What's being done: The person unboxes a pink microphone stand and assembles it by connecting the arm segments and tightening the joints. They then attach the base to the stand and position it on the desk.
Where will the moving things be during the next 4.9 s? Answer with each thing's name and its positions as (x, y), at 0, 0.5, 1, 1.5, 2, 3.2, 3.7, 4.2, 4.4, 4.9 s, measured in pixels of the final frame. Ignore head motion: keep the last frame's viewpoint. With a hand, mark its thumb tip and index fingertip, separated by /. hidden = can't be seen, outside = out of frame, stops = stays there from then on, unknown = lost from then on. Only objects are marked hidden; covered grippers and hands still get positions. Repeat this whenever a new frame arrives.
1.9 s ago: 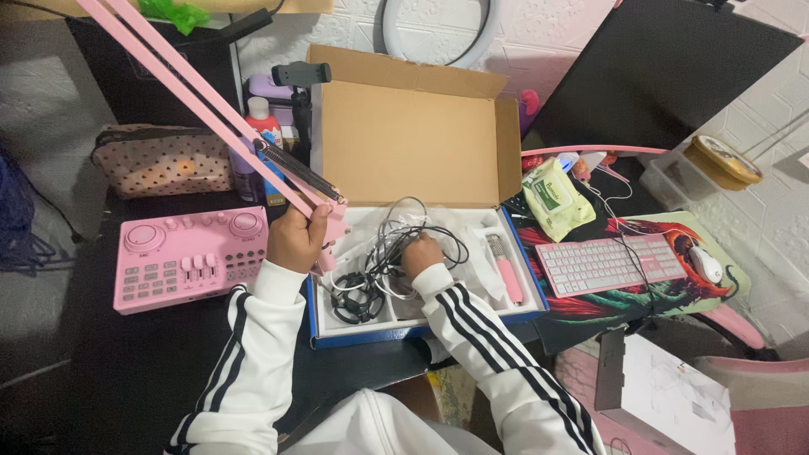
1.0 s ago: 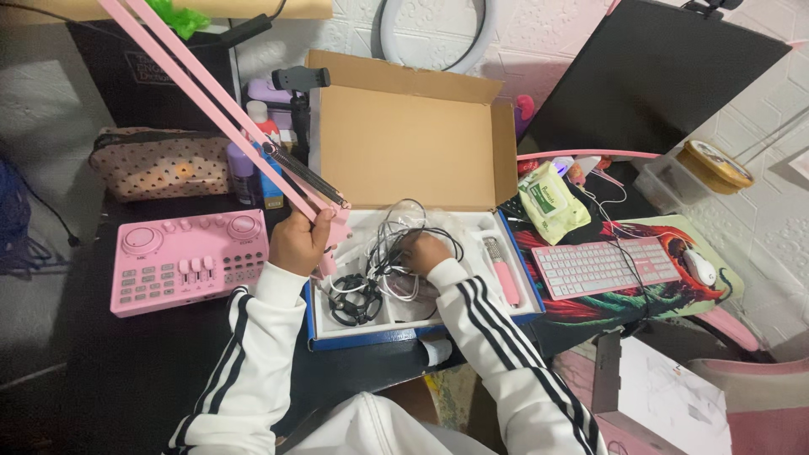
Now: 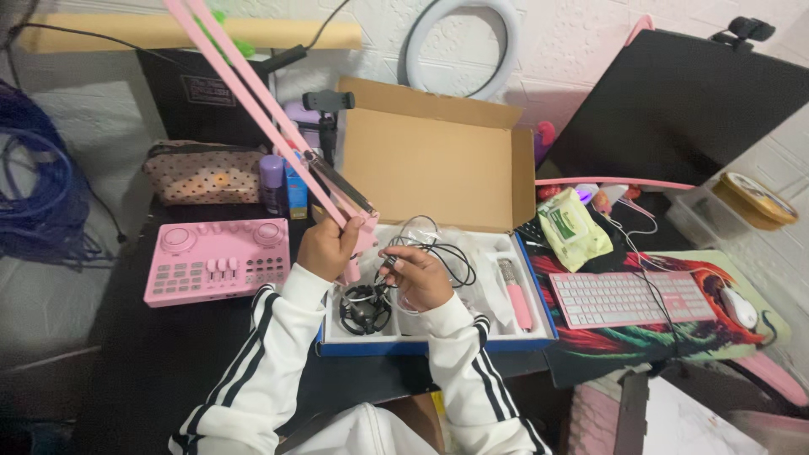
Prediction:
pink microphone boom arm: (253, 99) (279, 92) (284, 93) (288, 92) (394, 95) (355, 145) (361, 160) stops
small black screw knob: (388, 259) (383, 254) (382, 256) (387, 256) (430, 273) (418, 276) (434, 270) (496, 281) (504, 286) (495, 285)
white wet wipe: (490, 288) (490, 288) (490, 288) (490, 288) (490, 288) (490, 288) (490, 288) (490, 288) (486, 284) (478, 264)
left hand: (358, 220)/(349, 226) (367, 208)/(360, 206) (372, 207)/(362, 208) (375, 208)/(365, 207) (402, 228)/(389, 226) (373, 227)/(359, 232) (345, 237)/(338, 229) (440, 285)/(443, 277) (479, 293)/(480, 292) (467, 253)/(473, 244)
right hand: (398, 263)/(390, 250) (385, 267)/(383, 248) (380, 266)/(384, 250) (385, 267)/(389, 251) (428, 279)/(431, 265) (419, 284)/(421, 272) (439, 277)/(441, 267) (501, 290)/(505, 279) (505, 294)/(512, 284) (492, 294)/(503, 282)

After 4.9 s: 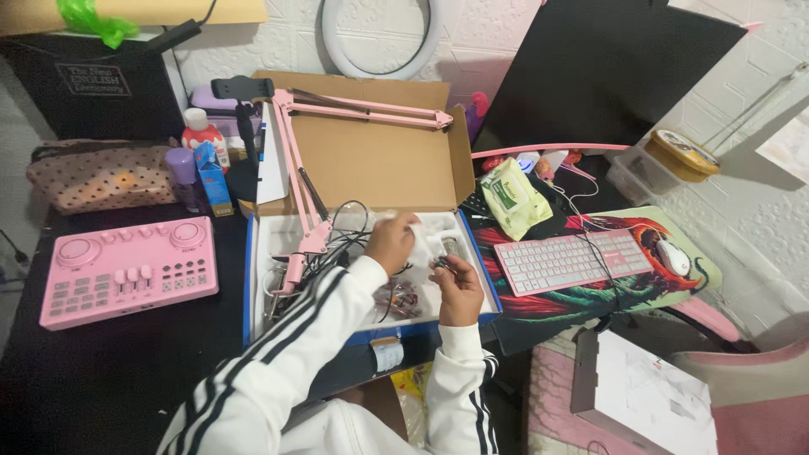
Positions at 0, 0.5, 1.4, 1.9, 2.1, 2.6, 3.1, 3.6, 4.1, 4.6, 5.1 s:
small black screw knob: (441, 262) (381, 247) (333, 246) (347, 242) (345, 243) (341, 244) (337, 246) (332, 247) (324, 255) (322, 260) (331, 253)
white wet wipe: (418, 243) (367, 254) (310, 260) (307, 258) (304, 258) (305, 267) (299, 258) (309, 264) (316, 273) stops
left hand: (411, 232)/(415, 223) (363, 252)/(372, 245) (309, 261)/(318, 245) (303, 254)/(314, 241) (303, 255)/(311, 239) (309, 271)/(316, 249) (307, 255)/(310, 244) (307, 261)/(317, 247) (316, 254)/(326, 247) (314, 251)/(323, 245) (320, 254)/(331, 246)
right hand: (439, 271)/(449, 257) (381, 256)/(382, 240) (333, 253)/(335, 249) (361, 238)/(350, 240) (358, 241)/(346, 240) (340, 240)/(340, 258) (327, 255)/(328, 254) (336, 259)/(336, 243) (324, 269)/(323, 249) (322, 273)/(341, 227) (336, 266)/(348, 231)

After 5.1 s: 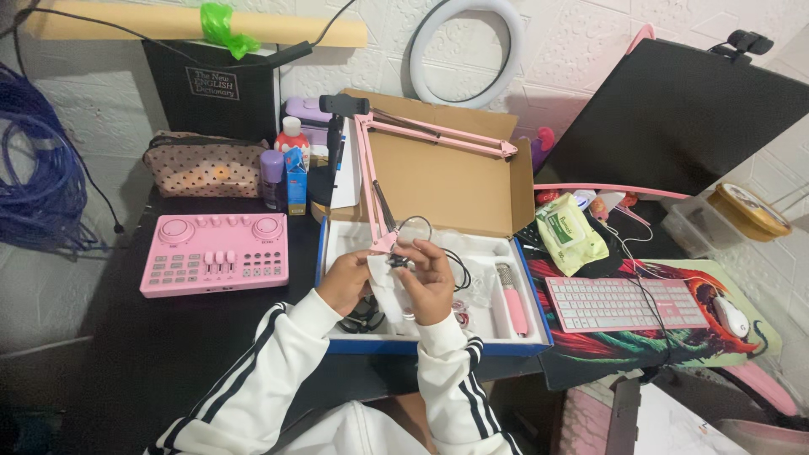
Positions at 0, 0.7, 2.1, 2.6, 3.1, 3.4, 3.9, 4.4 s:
pink microphone boom arm: (365, 161) (365, 161) (365, 161) (367, 158) (365, 156) (356, 154) (350, 149) (370, 134)
small black screw knob: (397, 262) (391, 258) (412, 262) (407, 266) (405, 262) (405, 262) (429, 252) (511, 135)
white wet wipe: (383, 282) (370, 279) (297, 234) stops
left hand: (383, 261)/(393, 256) (372, 254)/(377, 246) (368, 242)/(362, 232) (384, 240)/(365, 251) (374, 242)/(366, 248) (370, 240)/(362, 244) (370, 239)/(367, 242) (379, 256)/(378, 253)
right hand: (399, 274)/(415, 244) (391, 270)/(405, 241) (410, 270)/(412, 254) (407, 273)/(409, 259) (404, 272)/(407, 257) (404, 270)/(409, 258) (428, 256)/(428, 245) (530, 103)/(519, 120)

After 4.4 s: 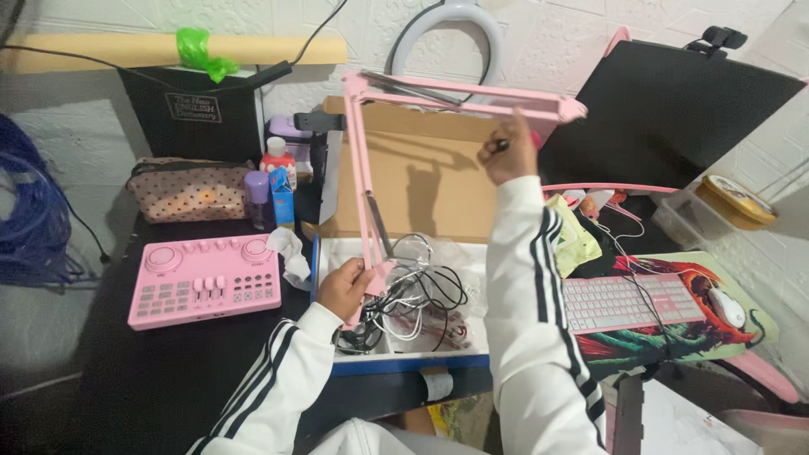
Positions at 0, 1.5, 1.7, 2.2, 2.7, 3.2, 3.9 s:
pink microphone boom arm: (358, 152) (339, 131) (338, 132) (311, 141) (346, 143) (352, 149) (386, 132)
small black screw knob: (501, 145) (423, 261) (414, 270) (396, 279) hidden hidden hidden
left hand: (372, 273)/(371, 269) (374, 262)/(368, 257) (373, 260)/(366, 255) (368, 260)/(360, 256) (382, 278)/(371, 275) (347, 276)/(354, 270) (382, 286)/(374, 272)
right hand: (518, 113)/(508, 130) (423, 274)/(434, 253) (413, 280)/(413, 265) (401, 293)/(400, 275) (376, 252)/(380, 246) (377, 260)/(381, 258) (393, 235)/(395, 231)

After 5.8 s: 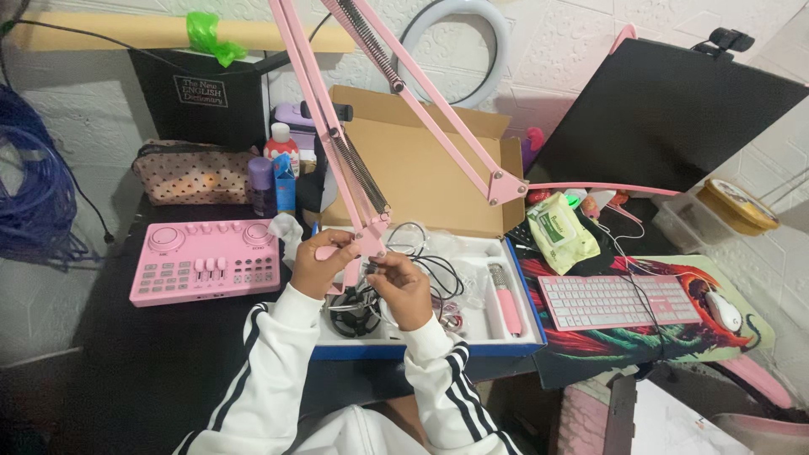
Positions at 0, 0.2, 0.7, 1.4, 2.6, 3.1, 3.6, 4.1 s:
pink microphone boom arm: (324, 114) (327, 114) (333, 114) (331, 114) (335, 114) (336, 116) (343, 120) (362, 121)
left hand: (355, 250)/(354, 242) (358, 251)/(357, 244) (359, 253)/(358, 245) (360, 254)/(359, 246) (360, 255)/(360, 249) (361, 255)/(362, 248) (363, 262)/(363, 254) (367, 264)/(372, 258)
right hand: (371, 282)/(376, 264) (370, 281)/(376, 265) (373, 277)/(376, 268) (375, 265)/(375, 260) (378, 264)/(371, 274) (370, 282)/(370, 264) (395, 249)/(397, 217) (381, 234)/(384, 223)

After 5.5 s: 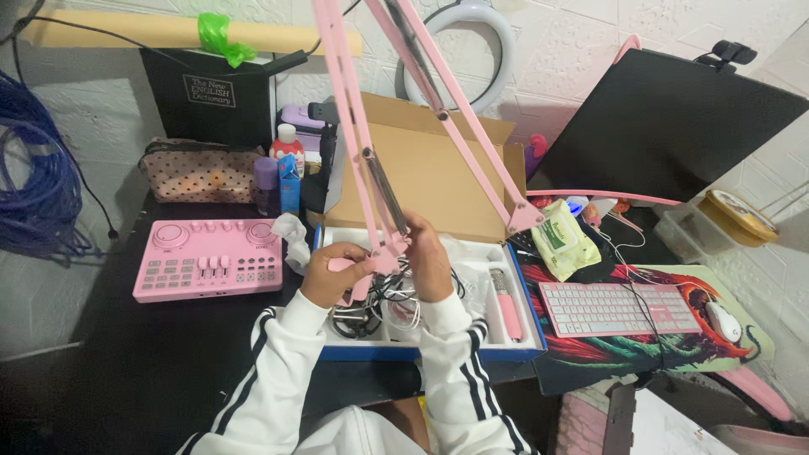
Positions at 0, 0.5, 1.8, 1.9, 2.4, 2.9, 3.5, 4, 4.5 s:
pink microphone boom arm: (354, 124) (343, 120) (328, 117) (334, 119) (348, 121) (361, 115) (358, 128) (346, 127) (345, 126)
left hand: (371, 266)/(369, 262) (364, 258)/(361, 254) (363, 256)/(362, 252) (365, 258)/(363, 252) (364, 271)/(369, 256) (370, 254)/(377, 246) (386, 234)/(381, 204) stops
right hand: (417, 236)/(404, 220) (374, 284)/(377, 273) (378, 274)/(377, 276) (377, 273)/(377, 278) (376, 277)/(374, 273) (386, 275)/(378, 274) (388, 274)/(382, 287) (391, 272)/(380, 284) (388, 274)/(375, 280)

